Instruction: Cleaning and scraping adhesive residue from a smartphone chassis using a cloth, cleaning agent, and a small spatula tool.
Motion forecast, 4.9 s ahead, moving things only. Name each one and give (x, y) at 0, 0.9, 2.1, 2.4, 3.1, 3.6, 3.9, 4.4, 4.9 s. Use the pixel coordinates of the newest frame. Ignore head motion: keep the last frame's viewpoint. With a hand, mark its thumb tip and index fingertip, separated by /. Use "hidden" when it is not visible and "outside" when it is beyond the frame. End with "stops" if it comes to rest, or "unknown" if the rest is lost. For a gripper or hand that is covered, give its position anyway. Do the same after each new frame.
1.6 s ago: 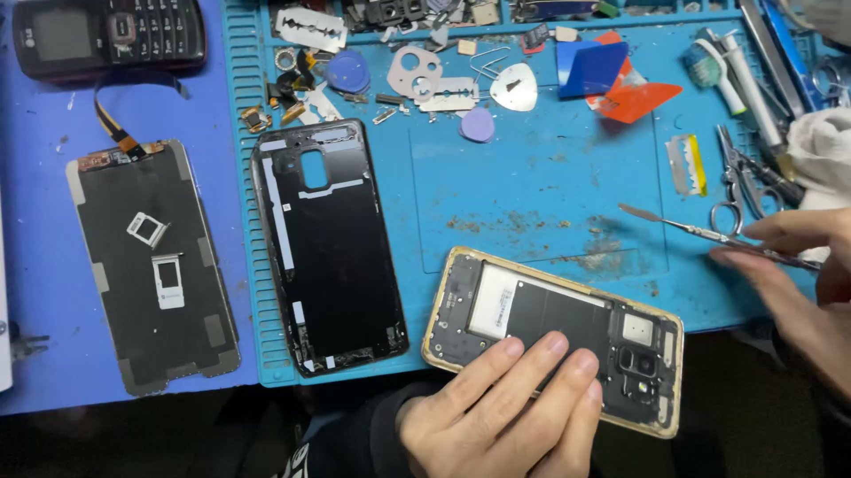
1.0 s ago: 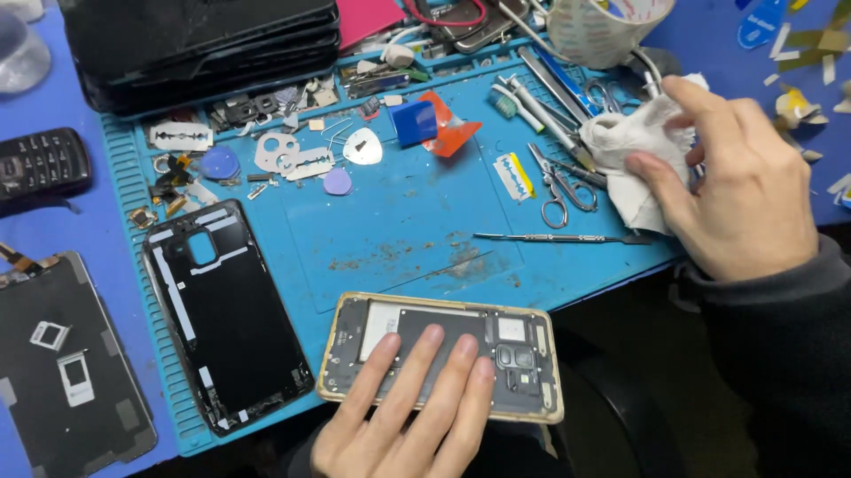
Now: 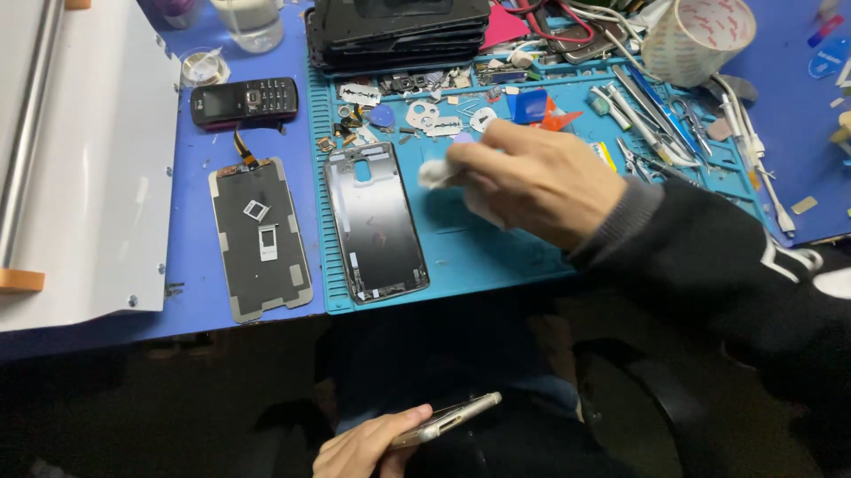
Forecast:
gold-framed smartphone chassis: (432, 424) (449, 406) (463, 402) (476, 408) (536, 220) (497, 203) stops
white cloth: (468, 189) (696, 300) (580, 221) (681, 291) (769, 413) (517, 374) (424, 414) (364, 429) (394, 392)
thin metal spatula: (633, 208) (633, 208) (638, 146) (624, 160) stops
small metal scissors: (638, 162) (638, 162) (617, 132) (591, 125) stops
left hand: (416, 438)/(417, 411) (429, 416)/(444, 388) (442, 411)/(458, 385) (473, 417)/(480, 401) (569, 240)/(587, 209) (474, 387)/(490, 339) (400, 404)/(403, 395) (324, 407)/(346, 404) (325, 386)/(348, 344)
right hand: (478, 191)/(463, 171) (681, 273)/(675, 263) (638, 255)/(629, 248) (711, 275)/(681, 265) (767, 395)/(742, 373) (526, 348)/(520, 338) (436, 395)/(428, 374) outside/(383, 422) (481, 426)/(451, 415)

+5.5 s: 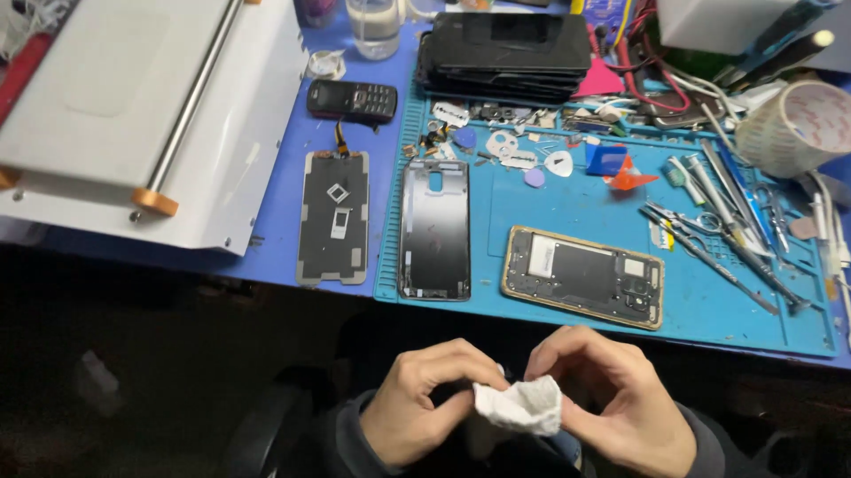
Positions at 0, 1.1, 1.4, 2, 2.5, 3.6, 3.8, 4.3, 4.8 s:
white cloth: (519, 405) (441, 353) (467, 341) (401, 345) (355, 405) (277, 379) (273, 378) (282, 360) (372, 400)
clear spray bottle: (375, 21) (375, 21) (375, 21) (375, 21) outside (397, 413) (396, 415) (394, 400) outside
left hand: (467, 400)/(502, 388) (372, 364)/(368, 311) (363, 369)/(362, 337) (385, 395)/(366, 398) (338, 391)/(338, 383) (223, 359)/(247, 291) (219, 360)/(243, 290) (243, 352)/(261, 286) (334, 372)/(338, 324)
right hand: (546, 400)/(543, 366) (529, 331)/(581, 227) (547, 353)/(529, 319) outside outside (341, 417)/(340, 413) (342, 416)/(338, 405) (349, 394)/(347, 403) outside

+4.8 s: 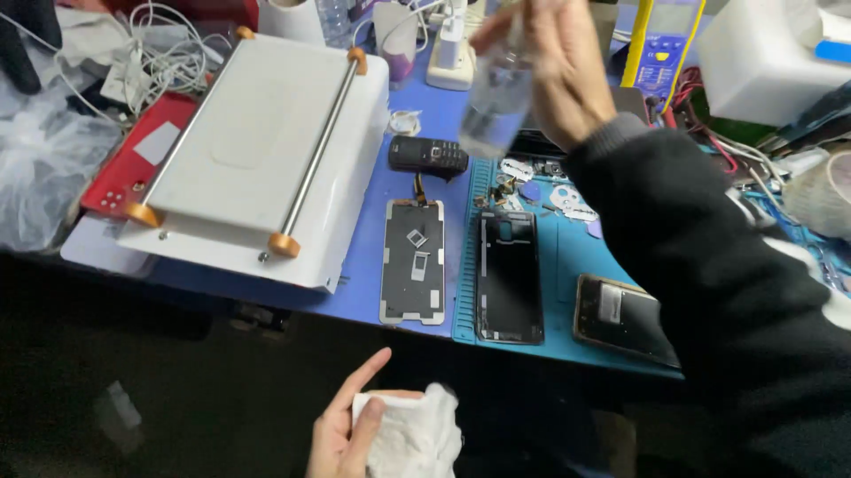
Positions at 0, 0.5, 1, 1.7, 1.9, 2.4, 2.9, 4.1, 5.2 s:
gold-framed smartphone chassis: (636, 323) (636, 323) (636, 323) (636, 323) (636, 323) (636, 323) (636, 323) (630, 280) (641, 273)
white cloth: (415, 433) (452, 436) (530, 463) (641, 476) (644, 452) (680, 476) (696, 473) (710, 391) (727, 445)
clear spray bottle: (503, 82) (459, 68) (476, 114) hidden hidden hidden hidden hidden hidden
left hand: (381, 403)/(383, 356) (446, 443)/(449, 397) (553, 474)/(547, 428) (653, 477)/(633, 468) (642, 424)/(626, 446) (662, 451)/outside outside/(658, 463) (656, 370)/(664, 371) (661, 369)/(667, 372)
right hand: (527, 1)/(481, 29) (454, 49)/outside (556, 475)/(539, 413) outside/(637, 469) outside/(646, 473) (711, 474)/outside outside (730, 420)/(709, 390) outside/(728, 443)

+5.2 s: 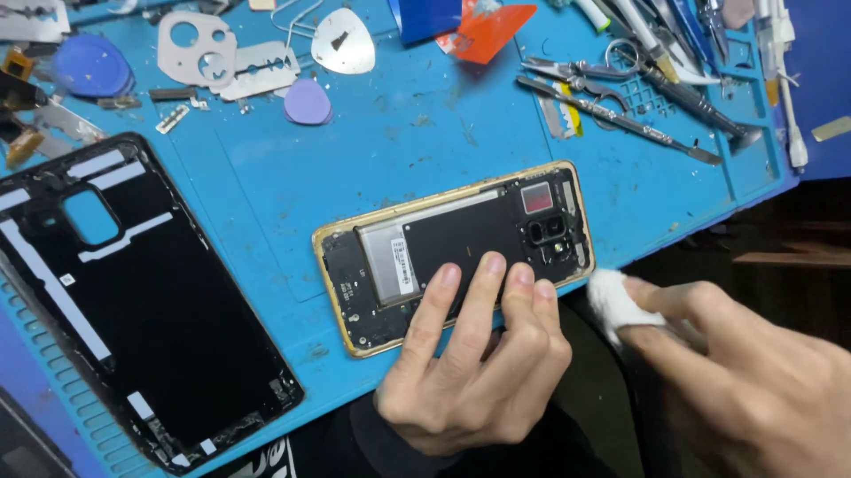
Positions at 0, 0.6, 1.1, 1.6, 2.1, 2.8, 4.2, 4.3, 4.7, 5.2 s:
gold-framed smartphone chassis: (455, 258) (432, 252) (434, 243) (432, 243) (434, 241) (448, 245) (446, 241) (446, 242) (447, 237) (435, 238)
white cloth: (620, 304) (637, 254) (612, 173) (620, 219) (612, 202) (618, 195) (563, 121) (532, 132) (512, 143) (486, 151)
left hand: (532, 281)/(544, 286) (519, 277)/(530, 277) (514, 267)/(526, 273) (513, 264)/(529, 272) (513, 266)/(526, 272) (522, 268)/(533, 279) (504, 288)/(532, 268) (505, 286)/(533, 267) (512, 276)/(538, 269) (510, 269)/(531, 268)
right hand: (672, 346)/(623, 309) (597, 270)/(615, 258) (582, 205)/(611, 196) (587, 227)/(615, 216) (581, 227)/(608, 217) (583, 210)/(604, 191) (575, 141)/(543, 117) (553, 150)/(523, 127) (548, 153)/(507, 132) (538, 158)/(496, 131)

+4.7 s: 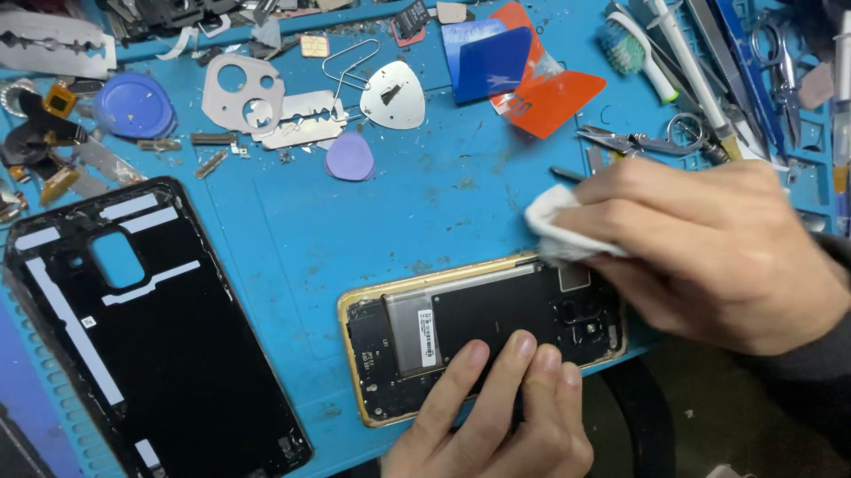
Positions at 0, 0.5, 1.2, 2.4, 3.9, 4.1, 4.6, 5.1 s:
gold-framed smartphone chassis: (483, 335) (473, 335) (472, 332) (473, 331) (467, 345) (468, 345) (461, 348) (476, 350)
white cloth: (565, 226) (534, 229) (609, 217) (646, 210) (492, 241) (438, 249) (386, 267) (818, 262)
left hand: (543, 369)/(575, 373) (543, 365)/(568, 374) (547, 365)/(567, 377) (545, 366)/(564, 386) (518, 360)/(532, 398) (520, 359)/(531, 399) (516, 369)/(530, 393) (545, 387)/(555, 404)
right hand: (603, 242)/(562, 216) (591, 245)/(550, 213) (622, 237)/(586, 213) (670, 240)/(636, 209) (520, 256)/(469, 231) (480, 269)/(429, 242) (458, 267)/(397, 247) (718, 278)/(700, 240)

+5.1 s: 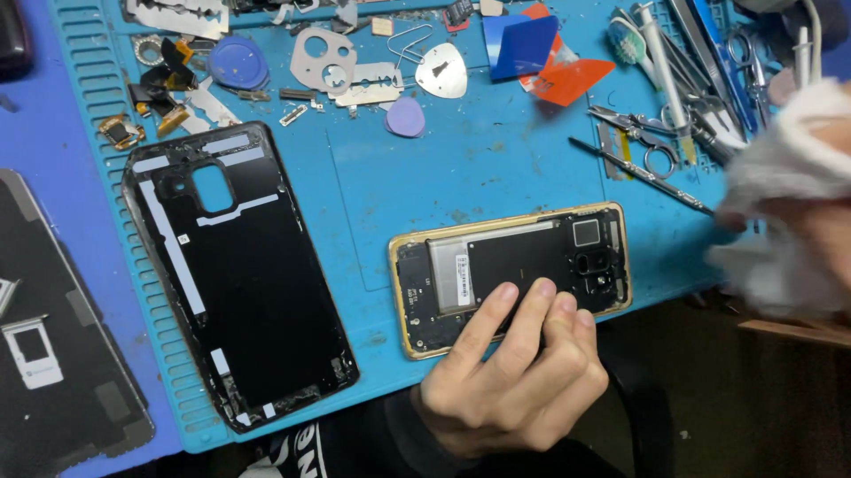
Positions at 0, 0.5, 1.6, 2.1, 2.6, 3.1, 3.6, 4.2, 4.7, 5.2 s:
gold-framed smartphone chassis: (511, 279) (509, 274) (506, 272) (506, 274) (499, 270) (474, 263) (469, 270) (470, 268) (511, 267) (535, 274)
white cloth: (785, 199) (617, 171) (585, 176) (512, 187) (430, 196) (386, 195) (388, 214) (363, 216) (758, 118) (802, 67)
left hand: (570, 306)/(579, 318) (569, 298)/(578, 311) (561, 286)/(574, 308) (555, 280)/(570, 307) (563, 299)/(566, 315) (553, 294)/(558, 311) (554, 301)/(557, 315) (566, 315)/(566, 324) (565, 294)/(573, 315) (614, 328)/(626, 318)
right hand: (709, 225)/(694, 187) (649, 188)/(610, 167) (596, 191)/(566, 171) (561, 189)/(533, 175) (466, 197)/(437, 183) (414, 191)/(377, 182) (410, 215)/(374, 205) (375, 211)/(362, 203) (748, 109)/(740, 77) (768, 104)/(818, 39)

